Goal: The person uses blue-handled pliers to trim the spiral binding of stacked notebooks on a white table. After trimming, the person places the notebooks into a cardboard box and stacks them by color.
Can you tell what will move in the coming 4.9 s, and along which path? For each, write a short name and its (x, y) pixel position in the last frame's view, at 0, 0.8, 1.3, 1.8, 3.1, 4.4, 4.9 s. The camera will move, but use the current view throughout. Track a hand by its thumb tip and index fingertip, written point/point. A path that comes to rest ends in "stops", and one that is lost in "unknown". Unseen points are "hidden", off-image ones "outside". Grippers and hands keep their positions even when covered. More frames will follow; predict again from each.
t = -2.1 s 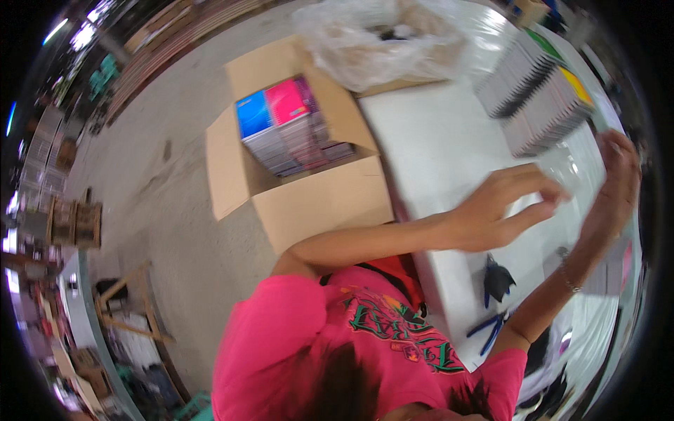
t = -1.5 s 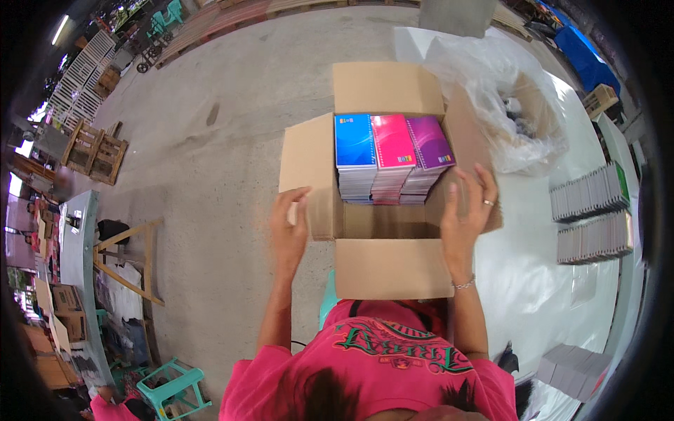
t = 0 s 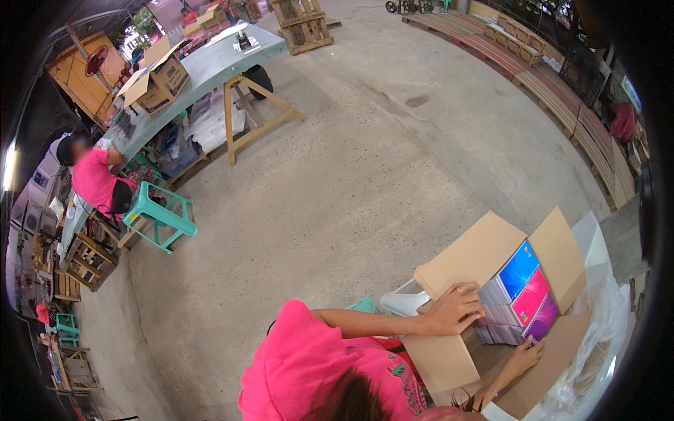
right hand: (531, 336)/(545, 339) (537, 324)/(529, 320) (535, 323)/(518, 317) (533, 338)/(523, 330) (527, 341)/(511, 342) stops

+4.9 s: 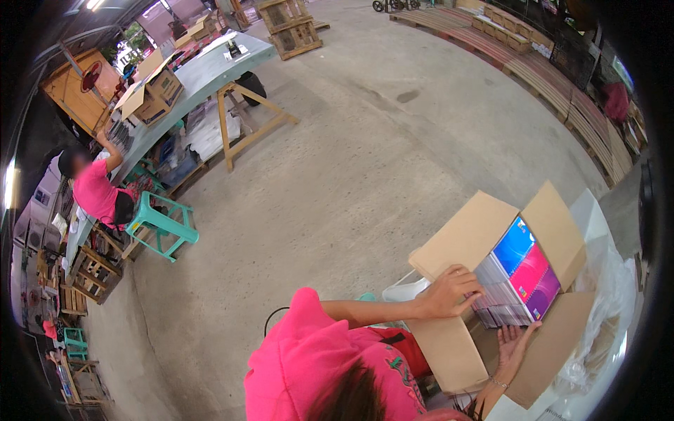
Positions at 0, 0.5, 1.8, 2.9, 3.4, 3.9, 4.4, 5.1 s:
right hand: (539, 324)/(515, 325) (541, 323)/(515, 325) (539, 325)/(514, 319) (536, 328)/(511, 321) (538, 328)/(513, 321) (537, 326)/(513, 320) (544, 323)/(518, 312) (543, 304)/(538, 305)

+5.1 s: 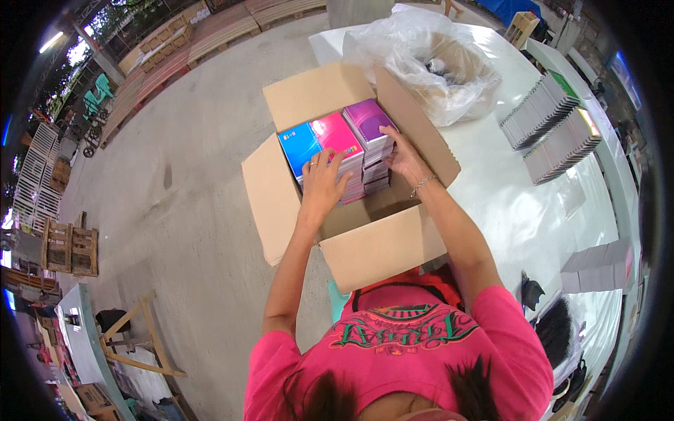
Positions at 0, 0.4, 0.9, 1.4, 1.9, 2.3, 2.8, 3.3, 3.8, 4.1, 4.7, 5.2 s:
stack of purple notebooks: (370, 127) (405, 125) (512, 235) (525, 238) (562, 236) (569, 247) stops
left hand: (350, 175)/(345, 153) (362, 160)/(353, 141) (518, 256)/(509, 210) (510, 265)/(521, 210) (567, 240)/(557, 231) (582, 250)/(563, 242) (584, 235)/(575, 227) (425, 220)/(421, 201) (385, 245)/(374, 222) (385, 244)/(376, 222) stops
right hand: (381, 126)/(383, 129) (434, 139)/(422, 138) (515, 273)/(523, 241) (513, 269)/(530, 237) (553, 279)/(561, 273) (539, 323)/(547, 313) (537, 294)/(545, 280) (400, 198)/(395, 179) (376, 138)/(372, 159) (375, 138)/(377, 160) stops

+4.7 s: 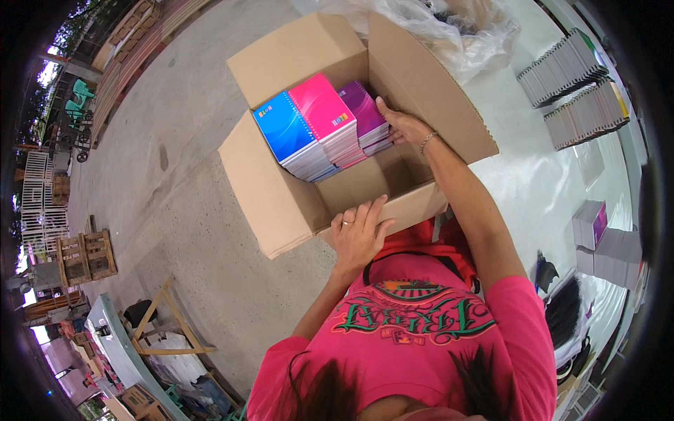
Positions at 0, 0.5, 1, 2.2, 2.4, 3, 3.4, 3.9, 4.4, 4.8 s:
right hand: (375, 98)/(380, 118) (376, 96)/(380, 117) (373, 98)/(380, 115) (378, 96)/(376, 125) (377, 97)/(375, 128) (379, 93)/(374, 120) (380, 93)/(380, 114) (380, 90)/(371, 115) (375, 94)/(358, 112) (366, 97)/(360, 102)

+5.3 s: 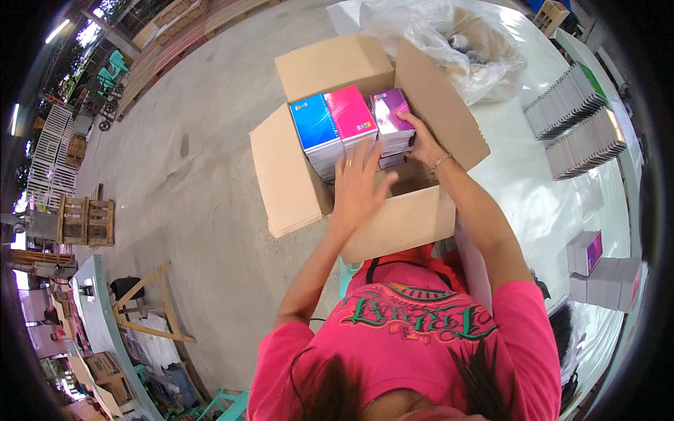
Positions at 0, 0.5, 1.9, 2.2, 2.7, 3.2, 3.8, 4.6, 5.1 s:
stack of purple notebooks: (392, 118) (408, 125) (524, 230) (543, 230) (612, 238) (607, 251) (609, 252) (591, 230) (591, 230)
left hand: (390, 176)/(378, 144) (366, 139)/(359, 122) (495, 259)/(513, 189) (517, 248)/(527, 193) (614, 231)/(601, 230) (611, 250)/(595, 229) (620, 235)/(616, 223) (379, 231)/(361, 206) (377, 226)/(362, 211)
right hand: (396, 114)/(388, 120) (432, 124)/(419, 124) (496, 256)/(536, 222) (516, 251)/(541, 220) (561, 295)/(569, 286) (535, 316)/(544, 308) (538, 278)/(542, 267) (380, 141)/(388, 139) (391, 132)/(382, 146)

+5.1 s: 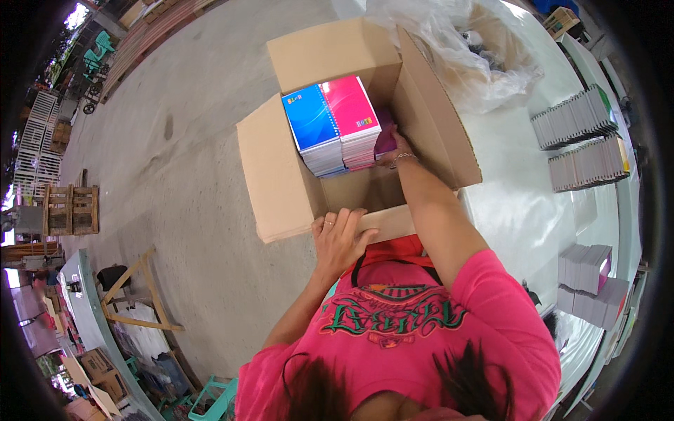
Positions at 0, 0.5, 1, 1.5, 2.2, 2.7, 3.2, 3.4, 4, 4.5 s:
stack of purple notebooks: (386, 135) (373, 137) (384, 136) (391, 133) (393, 140) (397, 127) (384, 142) (379, 134) stops
left hand: (375, 231)/(359, 214) (372, 230)/(356, 217) (374, 227)/(360, 214) (375, 226)/(361, 213) (381, 221)/(370, 205) (385, 218)/(374, 199) (377, 223)/(365, 209) stops
right hand: (389, 124)/(378, 137) (381, 121)/(372, 138) (389, 122)/(378, 133) (383, 134)/(386, 148) (395, 117)/(382, 123) (395, 114)/(387, 121) (377, 125)/(369, 131) (378, 129)/(371, 135) (376, 139)/(370, 142) (382, 133)/(375, 137)

